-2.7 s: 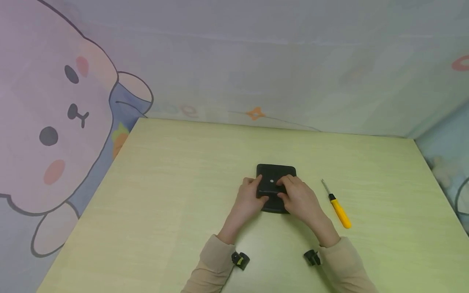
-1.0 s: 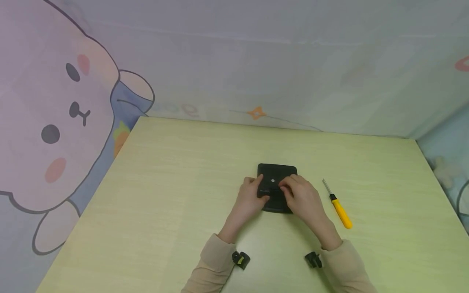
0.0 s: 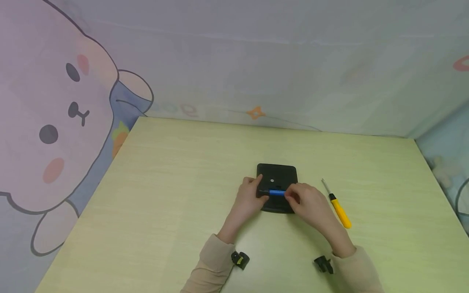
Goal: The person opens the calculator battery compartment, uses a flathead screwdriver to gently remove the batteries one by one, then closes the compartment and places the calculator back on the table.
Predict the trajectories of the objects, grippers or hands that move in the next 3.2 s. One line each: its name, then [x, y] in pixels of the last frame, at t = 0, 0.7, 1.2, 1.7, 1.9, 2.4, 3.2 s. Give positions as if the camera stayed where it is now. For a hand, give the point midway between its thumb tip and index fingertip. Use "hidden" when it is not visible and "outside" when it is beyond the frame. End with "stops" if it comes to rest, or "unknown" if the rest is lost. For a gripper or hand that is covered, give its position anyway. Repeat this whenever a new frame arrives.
small black battery cover: [284, 202] [289, 210] [291, 220] [293, 227] stops
right hand: [282, 196] [288, 203] [289, 211] [290, 215] [290, 217] [290, 217] [293, 214]

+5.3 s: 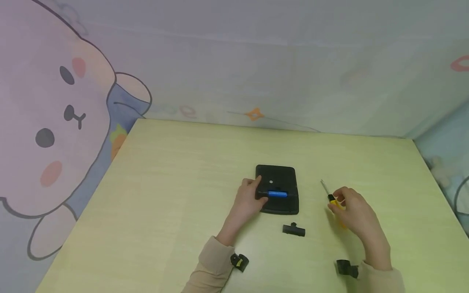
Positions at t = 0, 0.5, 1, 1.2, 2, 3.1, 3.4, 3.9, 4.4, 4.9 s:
yellow-handled screwdriver: [336, 204] [335, 205] [335, 205] [335, 205] [335, 202] [326, 195] [323, 200] [317, 204] [314, 203] [311, 202]
right hand: [323, 198] [325, 201] [326, 205] [326, 206] [327, 203] [315, 195] [311, 200] [307, 204] stops

